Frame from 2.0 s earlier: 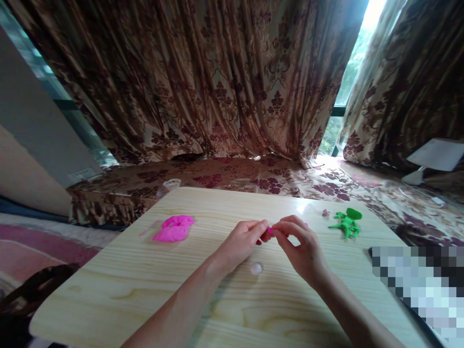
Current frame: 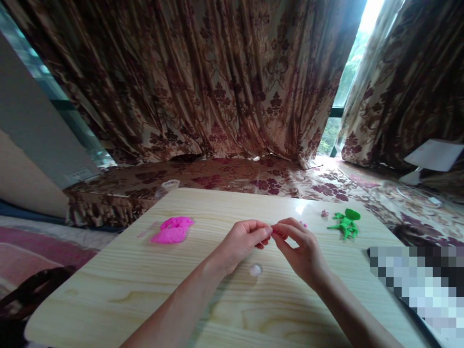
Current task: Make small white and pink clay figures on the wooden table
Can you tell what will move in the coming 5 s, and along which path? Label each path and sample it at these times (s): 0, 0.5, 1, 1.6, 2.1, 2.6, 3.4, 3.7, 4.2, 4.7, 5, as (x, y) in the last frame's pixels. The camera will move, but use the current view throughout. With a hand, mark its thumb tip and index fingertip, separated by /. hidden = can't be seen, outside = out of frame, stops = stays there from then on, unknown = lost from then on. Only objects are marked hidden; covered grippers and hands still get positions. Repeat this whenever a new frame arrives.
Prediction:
small pink clay piece: (272, 229) (271, 231) (275, 218) (274, 231) (271, 231) (281, 227) (281, 223) (275, 226) (273, 228) (268, 225) (267, 224)
left hand: (271, 230)/(274, 238) (270, 230)/(271, 239) (259, 218)/(260, 223) (272, 232)/(271, 227) (271, 232)/(270, 230) (269, 230)/(268, 228) (243, 224)/(246, 226) (271, 228)/(277, 226) (268, 228)/(271, 229) (269, 227)/(269, 227) (267, 223)/(271, 228)
right hand: (276, 236)/(269, 232) (278, 235)/(273, 235) (295, 220)/(292, 217) (278, 229)/(278, 227) (274, 235)/(272, 234) (284, 226)/(281, 225) (284, 223)/(282, 221) (279, 229)/(278, 227) (284, 227)/(277, 224) (283, 228)/(277, 220) (280, 231)/(276, 223)

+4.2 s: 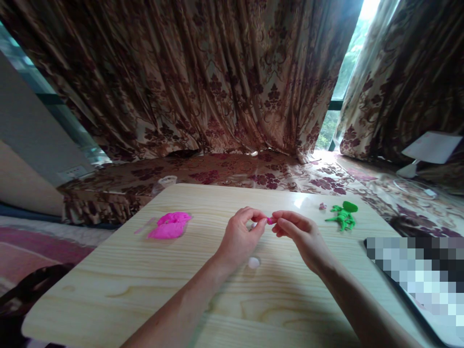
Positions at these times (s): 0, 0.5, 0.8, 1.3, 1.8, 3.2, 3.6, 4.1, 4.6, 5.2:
left hand: (265, 221)/(269, 222) (266, 219)/(266, 219) (264, 216)/(268, 220) (270, 221)/(275, 230) (269, 221)/(273, 234) (269, 221)/(273, 226) (268, 221)/(273, 226) (270, 223)/(276, 225) (269, 221)/(276, 228) (246, 213)/(254, 209)
right hand: (281, 219)/(275, 217) (281, 220)/(274, 212) (278, 223)/(274, 215) (278, 226)/(271, 224) (277, 226)/(271, 223) (275, 225)/(272, 220) (276, 227)/(270, 225) (276, 226)/(271, 225) (276, 226)/(269, 221) (279, 224)/(276, 222)

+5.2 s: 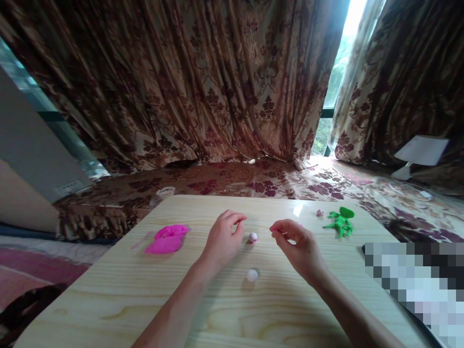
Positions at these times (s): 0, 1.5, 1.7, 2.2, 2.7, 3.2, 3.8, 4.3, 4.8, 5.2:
white clay ball with pink spots: (252, 238) (258, 221) (258, 223) (257, 224) (261, 227) stops
left hand: (243, 225)/(250, 221) (258, 230)/(258, 217) (257, 231)/(257, 218) (257, 229)/(256, 217) (261, 233)/(262, 221) (263, 233)/(263, 222) (262, 233)/(264, 222) (263, 235)/(264, 225) (262, 233)/(262, 224) (261, 232)/(263, 224)

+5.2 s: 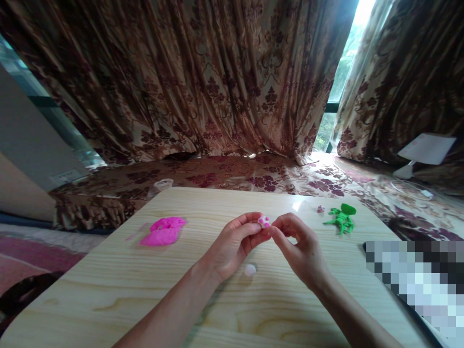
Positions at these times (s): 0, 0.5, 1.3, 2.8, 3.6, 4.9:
left hand: (260, 226)/(263, 217) (262, 225)/(268, 226) (262, 225)/(268, 224) (264, 229)/(266, 219) (261, 225)/(264, 218) (269, 231)/(268, 223)
right hand: (273, 229)/(274, 233) (275, 232)/(269, 223) (278, 231)/(273, 218) (275, 233)/(272, 222) (276, 233)/(270, 224) (283, 228)/(275, 221)

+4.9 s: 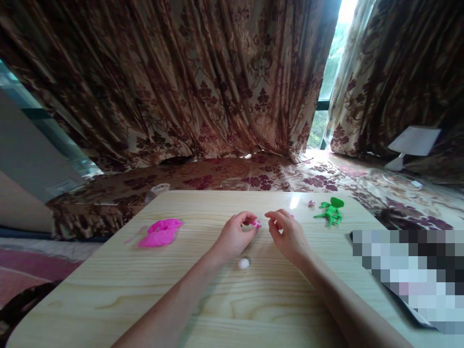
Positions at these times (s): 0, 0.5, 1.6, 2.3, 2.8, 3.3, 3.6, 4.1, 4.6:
small pink clay piece: hidden hidden (227, 228) (257, 223) stops
left hand: (259, 226)/(258, 219) (254, 230)/(258, 226) (226, 226)/(228, 227) (258, 226)/(258, 224) (254, 225)/(258, 225) stops
right hand: (272, 223)/(265, 217) (274, 225)/(266, 220) (273, 226)/(265, 223) (261, 227)/(256, 224) (260, 227)/(253, 224) (261, 226)/(255, 226) (261, 226)/(255, 225) (260, 227)/(252, 222) (260, 227)/(255, 225)

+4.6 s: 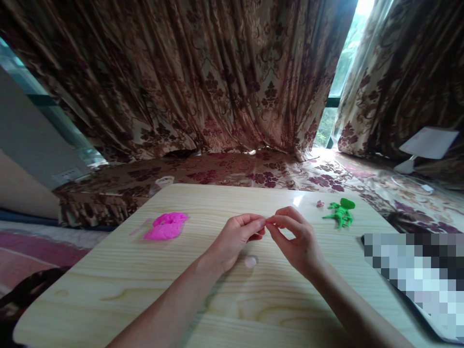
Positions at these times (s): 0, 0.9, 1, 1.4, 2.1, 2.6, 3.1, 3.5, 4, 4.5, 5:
left hand: (265, 221)/(270, 226) (263, 219)/(269, 223) (264, 220)/(270, 222) (266, 222)/(273, 225) (254, 210)/(270, 216) (253, 207)/(271, 216) (264, 222)/(270, 223) (263, 220)/(270, 223) (264, 221)/(272, 224) (252, 206)/(273, 216) (250, 206)/(273, 217)
right hand: (271, 226)/(266, 223) (273, 228)/(263, 215) (272, 228)/(263, 216) (273, 227)/(266, 222) (277, 228)/(263, 214) (266, 230)/(259, 218) (272, 227)/(263, 214) (275, 226)/(266, 221) (274, 225)/(268, 220) (275, 225)/(265, 212) (271, 227)/(263, 212)

